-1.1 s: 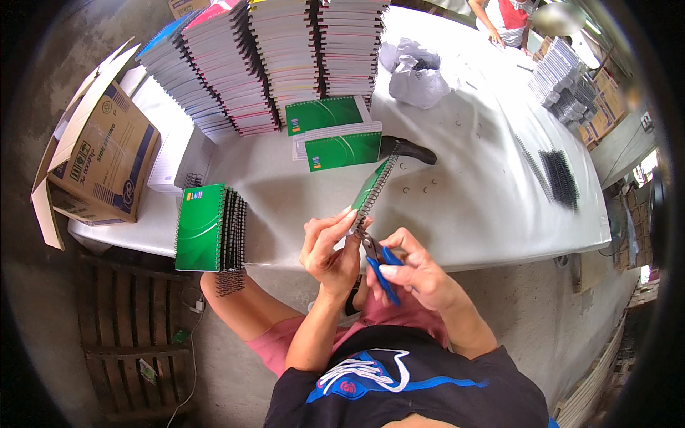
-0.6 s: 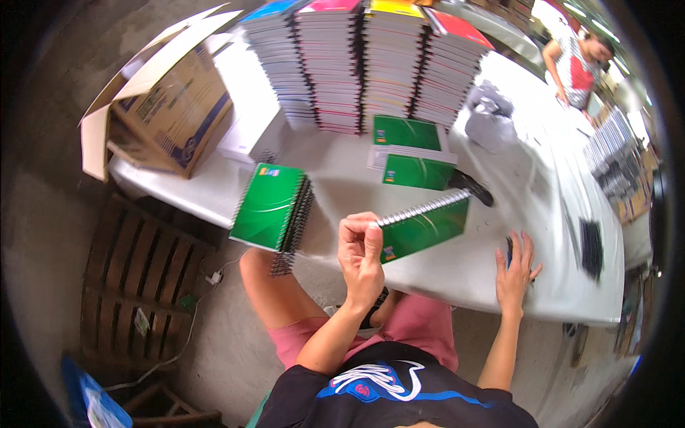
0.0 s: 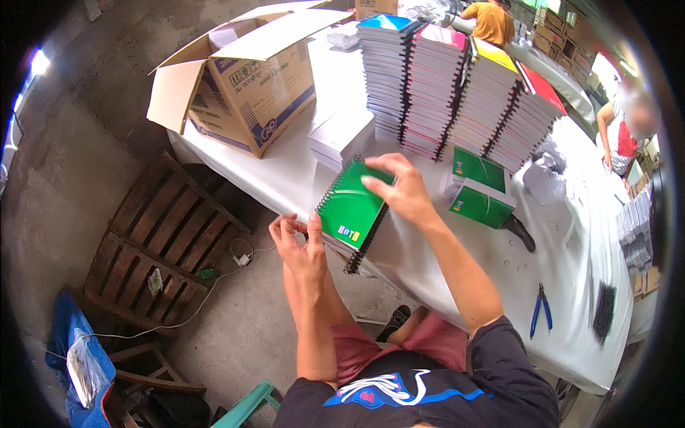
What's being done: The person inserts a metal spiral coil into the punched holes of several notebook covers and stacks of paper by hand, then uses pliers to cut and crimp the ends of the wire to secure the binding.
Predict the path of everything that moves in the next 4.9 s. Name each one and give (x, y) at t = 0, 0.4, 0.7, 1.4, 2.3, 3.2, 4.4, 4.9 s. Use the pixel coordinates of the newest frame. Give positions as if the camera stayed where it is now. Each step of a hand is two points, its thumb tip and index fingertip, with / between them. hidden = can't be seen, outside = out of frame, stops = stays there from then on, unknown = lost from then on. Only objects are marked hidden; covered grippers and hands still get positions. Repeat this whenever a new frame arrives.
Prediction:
black spiral coil: (592, 291) (592, 291) (592, 291) (592, 291) (583, 262) hidden (544, 240) (544, 240)
left hand: (311, 216)/(307, 231) (298, 207)/(324, 196) (268, 225)/(279, 200) (476, 215)/(493, 194) (462, 225)/(481, 207) (470, 211)/(487, 194) (465, 215)/(476, 206) (461, 230)/(483, 209)
right hand: (365, 178)/(370, 160) (383, 165)/(367, 172) (395, 175)/(392, 162) (586, 294)/(599, 284) (574, 260)/(581, 243) (480, 220)/(500, 193) (506, 237)/(513, 221) (500, 246)/(498, 231)

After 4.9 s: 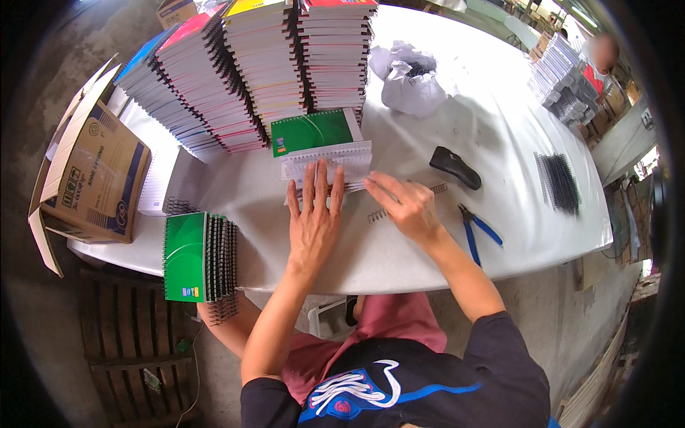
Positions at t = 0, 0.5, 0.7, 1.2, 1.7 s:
left hand: (331, 200)/(339, 168) (318, 193)/(340, 165) (320, 195)/(339, 163) (321, 204)/(338, 172) (338, 202)/(338, 167)
right hand: (384, 194)/(371, 181) (377, 174)/(370, 166) (376, 173)/(370, 167) (371, 178)/(375, 183) (370, 179)/(373, 184)

